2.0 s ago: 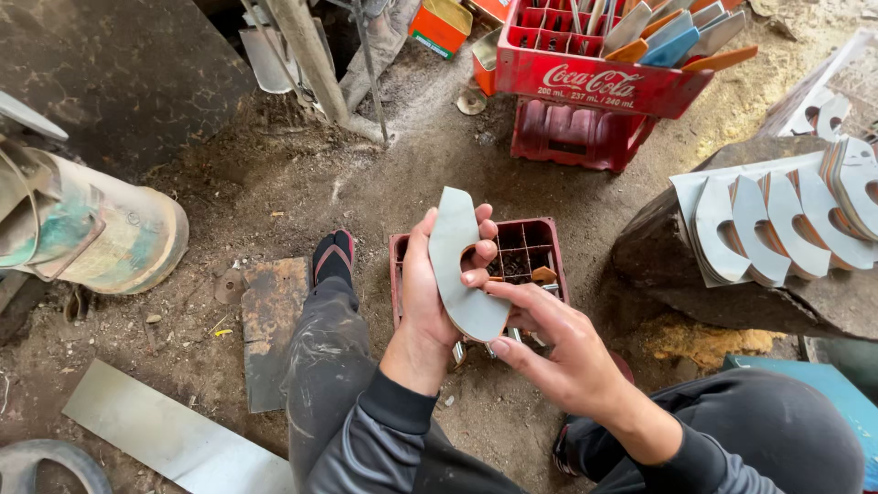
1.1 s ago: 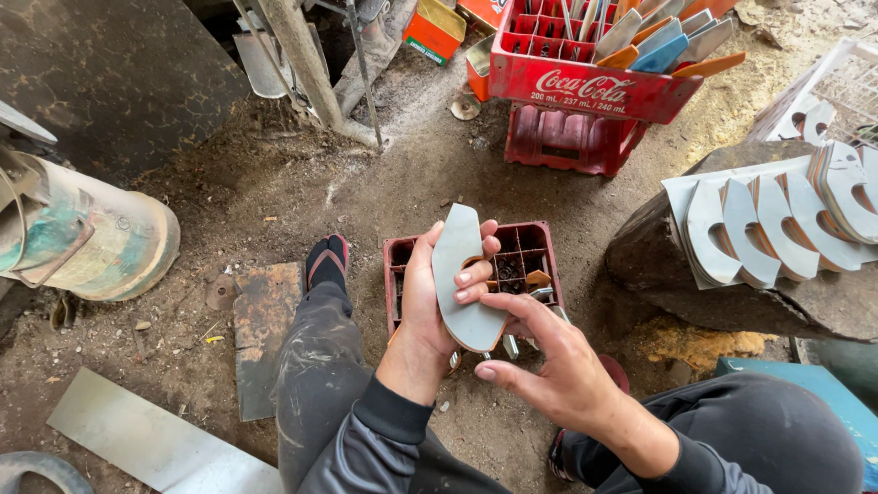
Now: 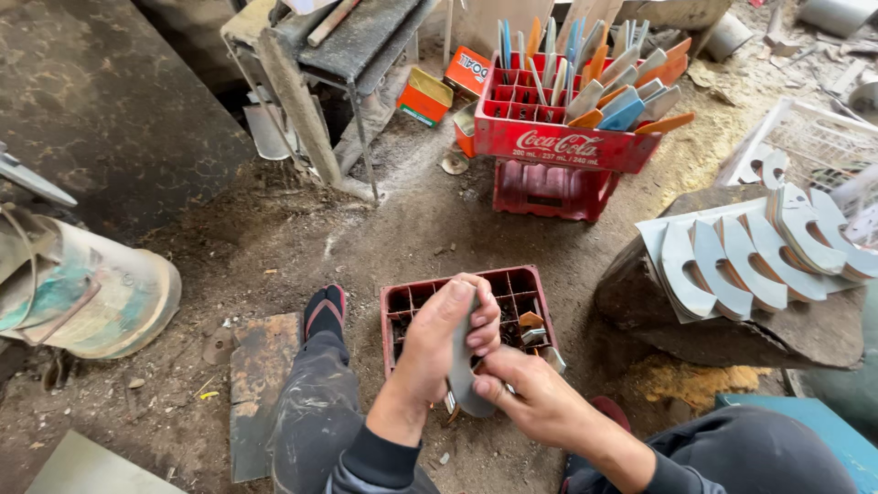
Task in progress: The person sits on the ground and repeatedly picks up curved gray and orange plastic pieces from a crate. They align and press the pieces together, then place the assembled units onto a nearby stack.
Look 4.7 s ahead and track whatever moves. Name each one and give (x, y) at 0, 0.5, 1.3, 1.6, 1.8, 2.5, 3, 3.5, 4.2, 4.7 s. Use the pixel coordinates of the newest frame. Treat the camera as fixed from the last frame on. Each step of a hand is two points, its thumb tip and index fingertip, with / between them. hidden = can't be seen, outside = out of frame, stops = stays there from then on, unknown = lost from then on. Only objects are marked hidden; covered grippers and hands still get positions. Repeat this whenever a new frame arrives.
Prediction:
stack of curved gray and orange plastic pieces: (464, 354) (477, 355) (483, 359) (465, 341) (578, 266) (766, 233) (774, 230) (771, 243) stops
curved gray plastic piece: hidden hidden hidden hidden hidden hidden hidden (505, 326) (497, 302) (482, 317)
left hand: (463, 282)/(486, 299) (481, 263)/(479, 306) (488, 277)/(484, 321) (445, 256)/(460, 294) (446, 264)/(481, 270) (482, 290)/(499, 295) (452, 280)/(464, 281) (313, 267)/(330, 266) (379, 271)/(390, 271) (499, 278)/(493, 268)
right hand: (474, 386)/(486, 383) (496, 342)/(495, 384) (499, 349)/(501, 390) (497, 384)/(505, 358) (609, 306)/(616, 288) (751, 253)/(779, 242) (745, 228)/(770, 208) (509, 319)/(499, 297) (491, 277)/(499, 267) (518, 319)/(508, 310)

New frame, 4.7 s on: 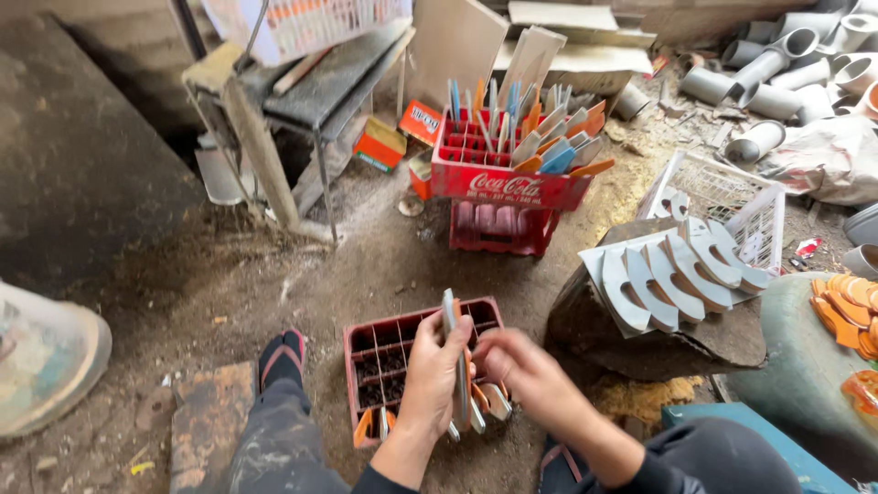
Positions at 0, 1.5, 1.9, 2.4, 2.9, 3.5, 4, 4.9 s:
curved gray plastic piece: (454, 357) (469, 352) (471, 367) (466, 372) (471, 374) (476, 380) (474, 380) (475, 388)
curved orange plastic piece: (466, 368) (472, 342) (470, 348) (470, 356) (482, 355) (481, 355) (473, 344) (485, 388)
left hand: (468, 318)/(460, 309) (468, 322)/(463, 331) (464, 323)/(458, 327) (462, 327)/(457, 327) (459, 330)/(453, 329) (466, 333)/(445, 328) (457, 327)/(441, 323) (465, 329)/(452, 332)
right hand: (489, 355)/(477, 348) (500, 364)/(485, 379) (485, 380)/(480, 378) (477, 382)/(471, 386) (488, 369)/(486, 383) (496, 361)/(475, 368) (486, 355)/(471, 369) (479, 345)/(456, 349)

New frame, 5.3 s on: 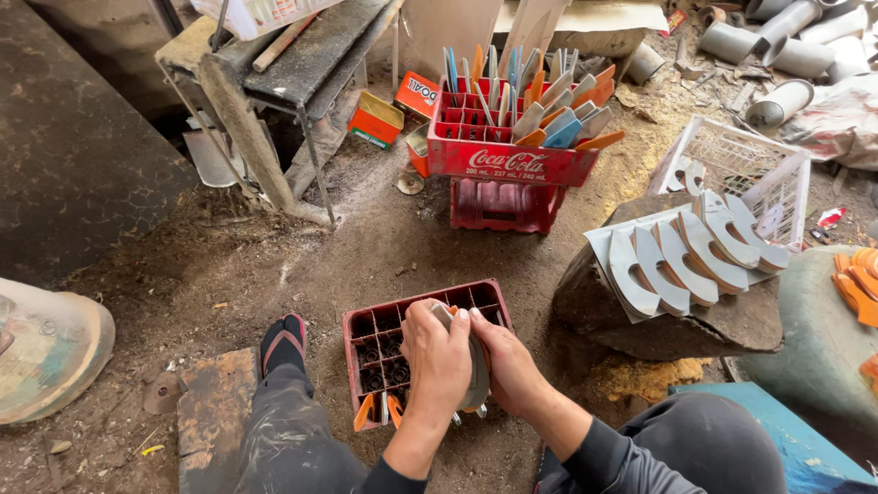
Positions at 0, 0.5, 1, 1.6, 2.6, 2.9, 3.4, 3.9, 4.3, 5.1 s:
curved gray plastic piece: (472, 362) (466, 359) (445, 361) (462, 382) (434, 354) (439, 351) (457, 379) stops
curved orange plastic piece: (479, 354) (496, 340) (512, 327) (468, 333) (459, 363) (480, 344) (484, 355) (497, 307) (484, 330) (485, 334)
left hand: (459, 310)/(441, 312) (450, 305)/(437, 308) (419, 298)/(421, 298) (441, 310)/(458, 299) (409, 300)/(419, 284) (394, 311)/(409, 290) (430, 296)/(465, 276) (470, 315)/(480, 289) (463, 319)/(475, 292) (466, 321)/(476, 291)
right hand: (476, 314)/(444, 327) (464, 306)/(434, 320) (536, 275)/(501, 286) (481, 346)/(470, 312) (448, 388)/(460, 325) (472, 358)/(490, 296) (474, 367)/(484, 327) (501, 338)/(506, 311) (475, 370)/(492, 319) (475, 374)/(489, 322)

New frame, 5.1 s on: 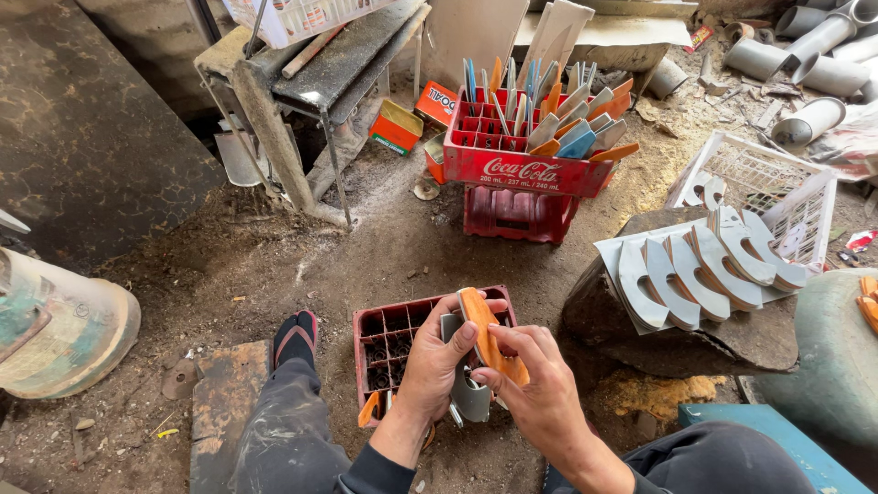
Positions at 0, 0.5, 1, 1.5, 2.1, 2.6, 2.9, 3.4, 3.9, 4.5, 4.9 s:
curved gray plastic piece: (464, 379) (464, 377) (439, 374) (437, 377) (438, 375) hidden hidden hidden (439, 366) (486, 313) (511, 289)
curved orange plastic piece: (487, 336) (486, 336) (447, 333) (443, 338) (426, 344) (421, 344) (418, 340) (421, 342) (416, 351) (405, 319) (405, 320)
left hand: (468, 322)/(481, 295) (474, 325)/(483, 297) (406, 294)/(439, 277) (402, 293)/(443, 278) (389, 288)/(436, 278) (386, 289)/(434, 279) (384, 289)/(433, 280) (389, 290)/(437, 284) (388, 295)/(439, 295) (364, 283)/(399, 268) (366, 279)/(403, 267)
right hand: (476, 375)/(492, 325) (474, 377)/(490, 327) (477, 390)/(484, 333) (466, 408)/(474, 349) (469, 419)/(472, 352) (462, 418)/(464, 365) (461, 413)/(463, 361) (447, 424)/(455, 367) (453, 434)/(454, 357) (494, 363)/(505, 321) (503, 348)/(519, 308)

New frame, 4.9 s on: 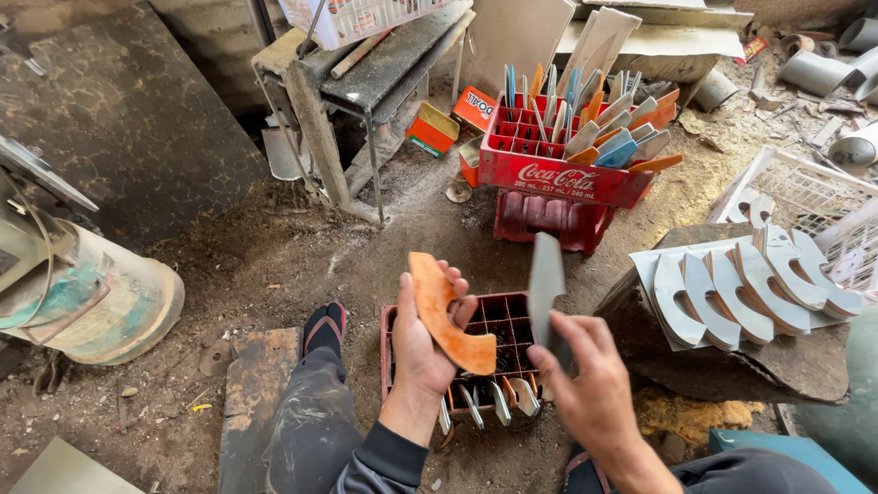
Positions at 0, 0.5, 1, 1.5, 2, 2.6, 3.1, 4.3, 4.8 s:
curved gray plastic piece: (546, 295) (488, 331) (489, 334) (490, 334) (489, 334) (490, 336) (489, 335) (461, 334) (494, 371)
curved orange plastic piece: (439, 318) (470, 335) (473, 338) (476, 340) (476, 339) (477, 340) (477, 340) hidden hidden
left hand: (404, 276)/(440, 267) (454, 292)/(493, 283) (460, 298)/(493, 288) (464, 302)/(497, 295) (464, 301)/(497, 295) (466, 302)/(495, 296) (464, 303)/(495, 295) (425, 282)/(465, 277) (490, 309)/(494, 322)
right hand: (535, 353)/(554, 315) (495, 387)/(508, 345) (493, 390)/(506, 349) (493, 390)/(506, 350) (494, 393)/(506, 352) (492, 394)/(504, 352) (490, 395)/(502, 352) (497, 400)/(499, 352) (493, 403)/(500, 394)

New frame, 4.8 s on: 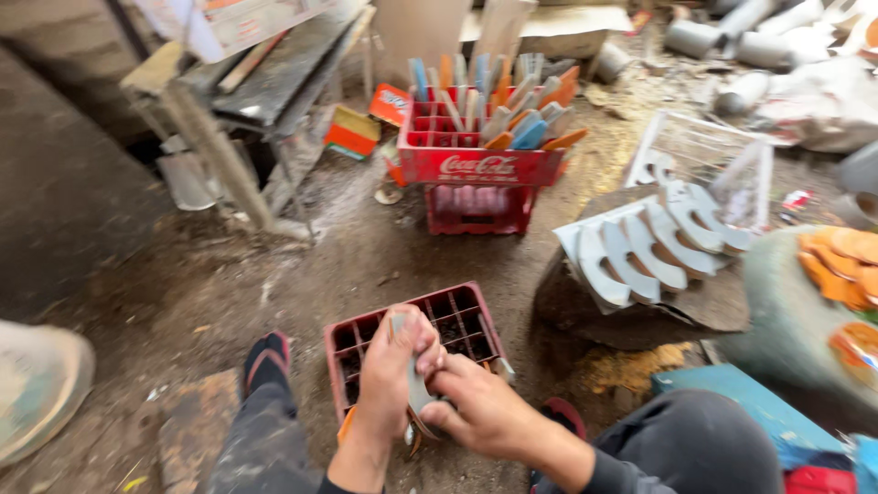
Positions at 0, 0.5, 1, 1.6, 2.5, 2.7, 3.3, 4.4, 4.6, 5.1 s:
curved gray plastic piece: (416, 377) (427, 389) (427, 379) (426, 365) (641, 235) (639, 237) (645, 254) stops
bunch of curved gray and orange plastic pieces: hidden hidden hidden hidden (419, 361) (419, 361) (419, 361) (373, 362) (351, 320) (279, 361)
left hand: (407, 313)/(414, 325) (402, 307)/(411, 350) (398, 307)/(410, 342) (384, 293)/(403, 326) (387, 298)/(412, 303) (387, 300)/(411, 305) (344, 303)/(363, 306) (282, 323)/(300, 324) (365, 339)/(313, 308) (303, 319)/(301, 306)
right hand: (428, 405)/(435, 394) (436, 379)/(443, 418) (440, 375)/(448, 406) (438, 370)/(444, 388) (630, 254)/(647, 246) (633, 253)/(651, 246) (566, 249)/(575, 225) (385, 347)/(380, 343) (361, 306)/(369, 296) (421, 385)/(417, 359)

